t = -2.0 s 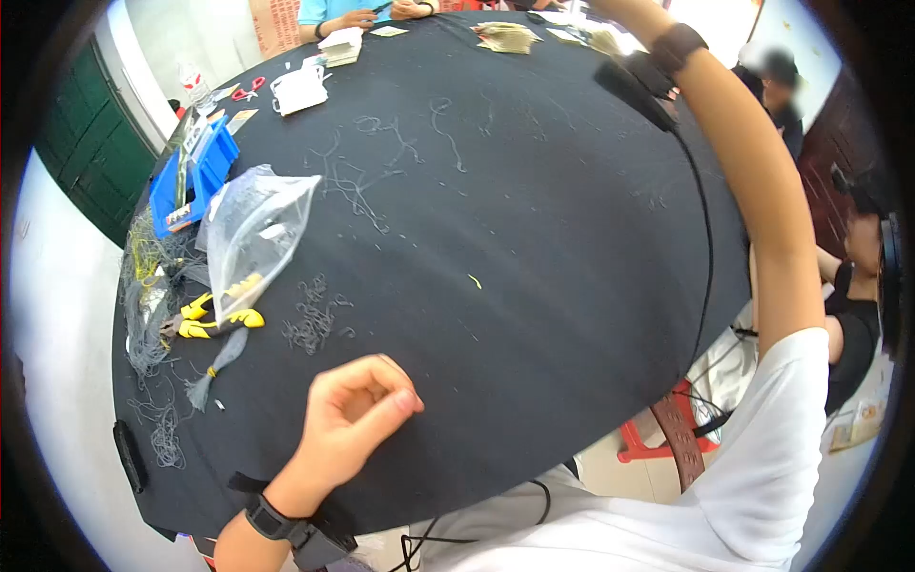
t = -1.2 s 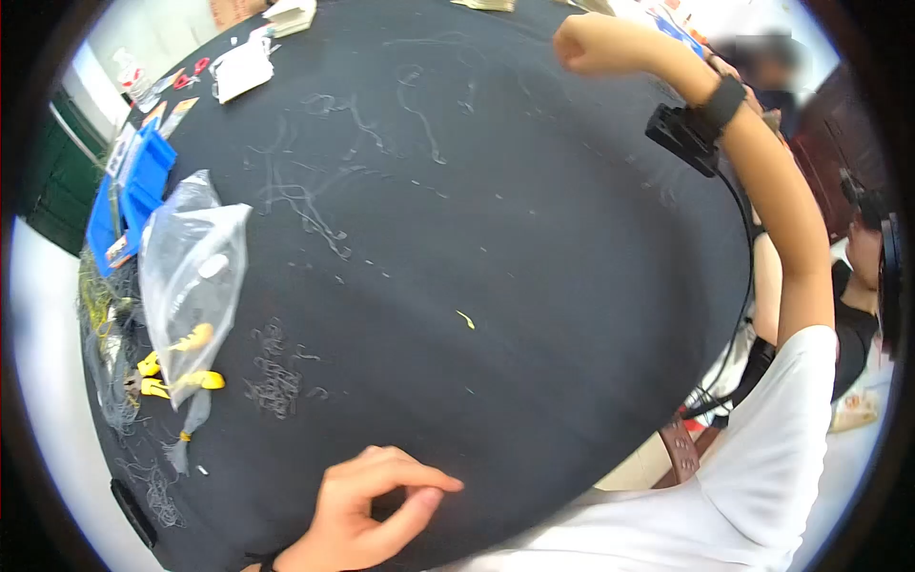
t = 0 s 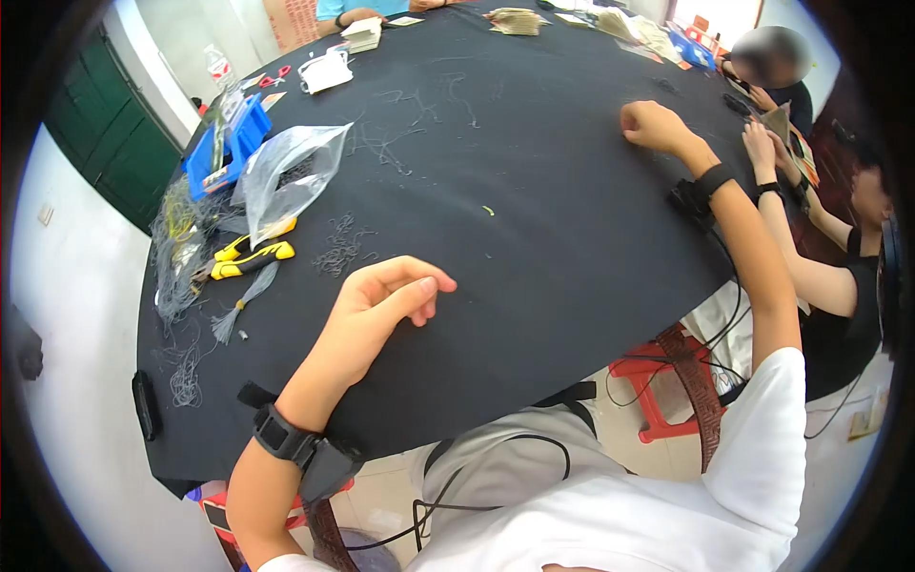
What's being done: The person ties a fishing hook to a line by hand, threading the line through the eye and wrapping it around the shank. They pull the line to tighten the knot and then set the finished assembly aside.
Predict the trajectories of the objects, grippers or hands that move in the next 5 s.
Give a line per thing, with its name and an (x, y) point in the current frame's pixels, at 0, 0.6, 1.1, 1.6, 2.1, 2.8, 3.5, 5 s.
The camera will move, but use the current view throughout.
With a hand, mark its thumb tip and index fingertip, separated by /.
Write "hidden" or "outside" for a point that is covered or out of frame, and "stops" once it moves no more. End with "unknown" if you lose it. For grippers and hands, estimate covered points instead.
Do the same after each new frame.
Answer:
grey fishing line: hidden hidden (514, 238) (376, 231) (376, 231) (337, 230) (309, 224) (373, 228)
left hand: (431, 282)/(450, 288) (437, 286)/(453, 291) (350, 232)/(384, 215) (306, 218)/(351, 264) (328, 240)/(356, 242) (279, 211)/(300, 212) (179, 219)/(182, 229) (360, 265)/(357, 261)
right hand: (631, 133)/(631, 128) (625, 132)/(626, 128) (476, 231)/(465, 219) (425, 201)/(415, 184) (415, 246)/(399, 224) (414, 238)/(405, 245) (419, 224)/(407, 228) (431, 235)/(413, 222)

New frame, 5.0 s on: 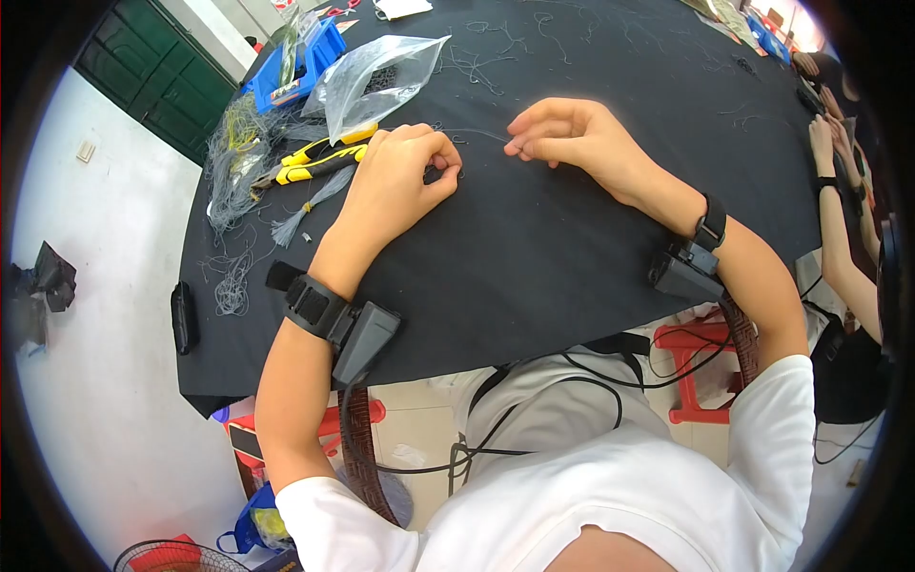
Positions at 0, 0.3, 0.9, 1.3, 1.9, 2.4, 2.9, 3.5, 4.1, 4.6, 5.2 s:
grey fishing line: (472, 132) (476, 136) (479, 152) (481, 154) (485, 150) (486, 152) (501, 154) (506, 159) (506, 153) (507, 161) (509, 170)
small dark fishing hook: hidden hidden hidden hidden hidden hidden hidden hidden (505, 149) (505, 157) (509, 167)
left hand: (450, 170)/(447, 166) (453, 170)/(447, 165) (457, 180)/(450, 171) (462, 186)/(460, 176) (471, 189)/(469, 175) (473, 194)/(474, 185) (499, 177)/(501, 176) (492, 158)/(504, 156) (495, 162)/(499, 143) (495, 168)/(499, 156) (499, 170)/(503, 163)
right hand: (533, 145)/(513, 132) (531, 147)/(513, 133) (527, 148)/(515, 139) (527, 150)/(516, 139) (531, 145)/(516, 131) (529, 147)/(514, 130) (528, 149)/(516, 142) (528, 150)/(516, 146) (526, 145)/(514, 143) (526, 148)/(512, 144) (519, 175)/(507, 161)

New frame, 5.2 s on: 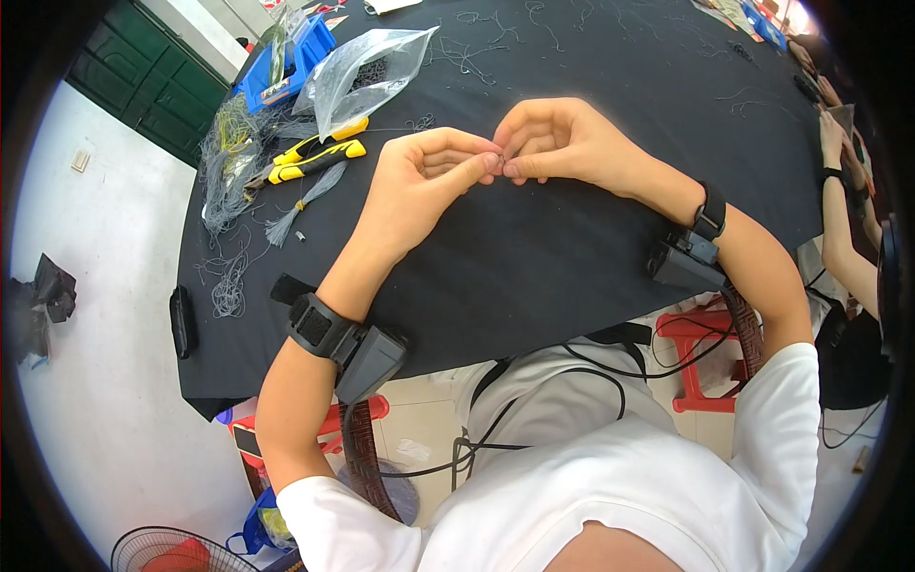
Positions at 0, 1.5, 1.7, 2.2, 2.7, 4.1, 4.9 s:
small dark fishing hook: (502, 157) (502, 156) (494, 166) (500, 147) (498, 144) (485, 147) (492, 142)
left hand: (491, 161)/(495, 153) (490, 164)/(492, 155) (476, 147)/(477, 129) (484, 143)/(499, 159) (489, 149)/(486, 155) (480, 154)/(475, 153) (481, 147)/(479, 147)

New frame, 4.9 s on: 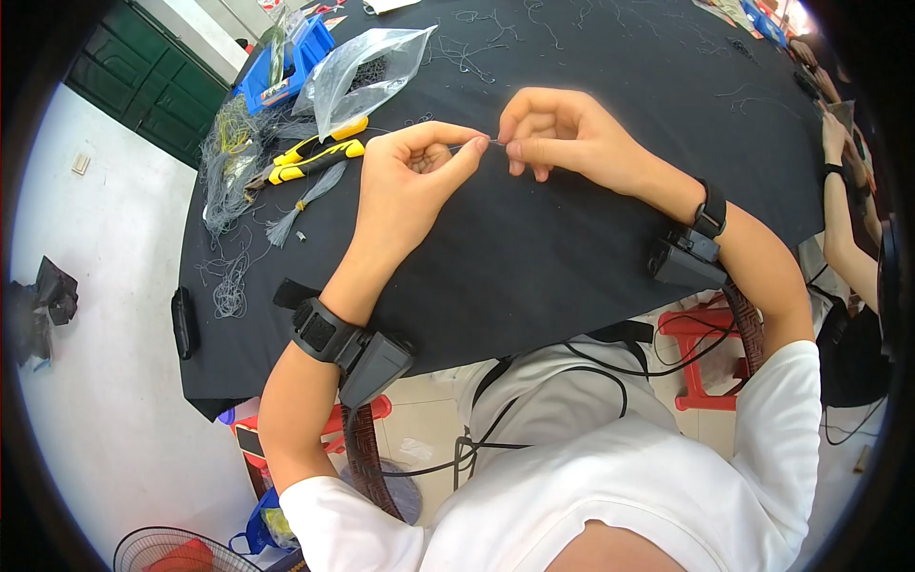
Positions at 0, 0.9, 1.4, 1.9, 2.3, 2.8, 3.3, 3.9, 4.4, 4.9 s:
grey fishing line: (495, 142) (458, 151) (488, 126) (517, 102) (534, 117) (502, 155) (508, 161) (510, 164) (511, 168) (508, 161)
small dark fishing hook: (490, 140) hidden hidden hidden (527, 194) (498, 161) (510, 171) (514, 177) (514, 180) (507, 164)
left hand: (480, 145)/(478, 145) (477, 156)/(474, 146) (527, 232)/(548, 223) (512, 192)/(522, 184) (507, 193)/(506, 188) (471, 161)/(480, 148) (489, 170)/(491, 158) (493, 175)/(495, 166) (493, 180)/(495, 172) (492, 153)/(491, 154)
right hand: (515, 149)/(508, 145) (517, 121)/(494, 136) (539, 115)/(497, 141) (583, 37)/(559, 36) (599, 39)/(584, 41) (537, 157)/(526, 148) (531, 162)/(521, 149) (533, 166)/(520, 154) (532, 169)/(523, 158) (520, 150)/(517, 153)

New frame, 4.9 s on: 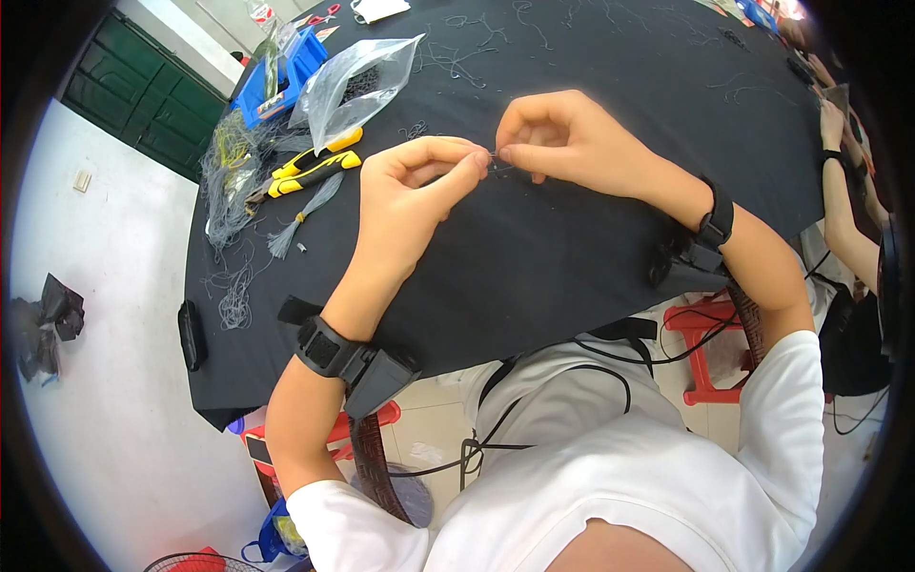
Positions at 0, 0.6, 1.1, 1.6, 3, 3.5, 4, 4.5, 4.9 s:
grey fishing line: (497, 166) (485, 176) (494, 188) (477, 191) (490, 165) (496, 163) (505, 186) (496, 206) (493, 194)
small dark fishing hook: (496, 169) (485, 158) (485, 169) (473, 149) (474, 146) (481, 152) (511, 165) (489, 142) (489, 143)
left hand: (480, 159)/(481, 159) (474, 159)/(472, 158) (469, 165)/(477, 173) (458, 143)/(471, 147) (461, 143)/(463, 142) (472, 153)/(473, 149) (490, 164)/(491, 149) (474, 144)/(472, 131) (476, 147)/(473, 140)
right hand: (508, 155)/(506, 157) (497, 172)/(503, 177) (498, 165)/(502, 169) (493, 187)/(498, 192) (520, 149)/(521, 141) (517, 141)/(518, 129) (510, 144)/(510, 155) (500, 197)/(517, 202) (510, 190)/(524, 187)

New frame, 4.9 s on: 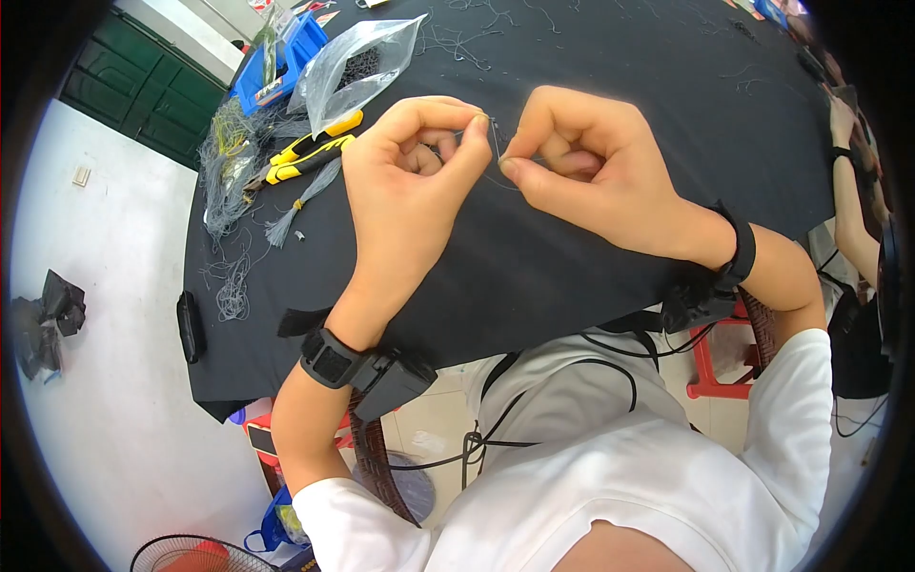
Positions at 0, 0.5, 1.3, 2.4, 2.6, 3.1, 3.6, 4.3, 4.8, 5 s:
grey fishing line: (499, 179) (543, 146) (505, 181) (551, 139) (531, 152) (504, 180) (552, 150) (512, 172) (520, 155) (535, 141)
small dark fishing hook: (495, 124) (534, 157) (513, 133) (548, 155) (539, 145) (488, 110) (544, 162) (512, 132) (535, 151) (542, 157)
left hand: (481, 129)/(478, 122) (509, 162)/(512, 150) (487, 136)/(485, 123) (515, 162)/(522, 147) (509, 154)/(512, 139) (472, 125)/(470, 113) (515, 167)/(521, 156) (489, 142)/(491, 129) (503, 155)/(502, 143) (510, 164)/(517, 148)
right hand: (518, 175)/(533, 172) (538, 92)/(553, 96) (510, 151)/(529, 156) (536, 91)/(548, 92) (522, 120)/(529, 128) (504, 169)/(525, 178) (534, 100)/(543, 102) (506, 154)/(509, 159) (524, 131)/(531, 126) (527, 101)/(527, 95)

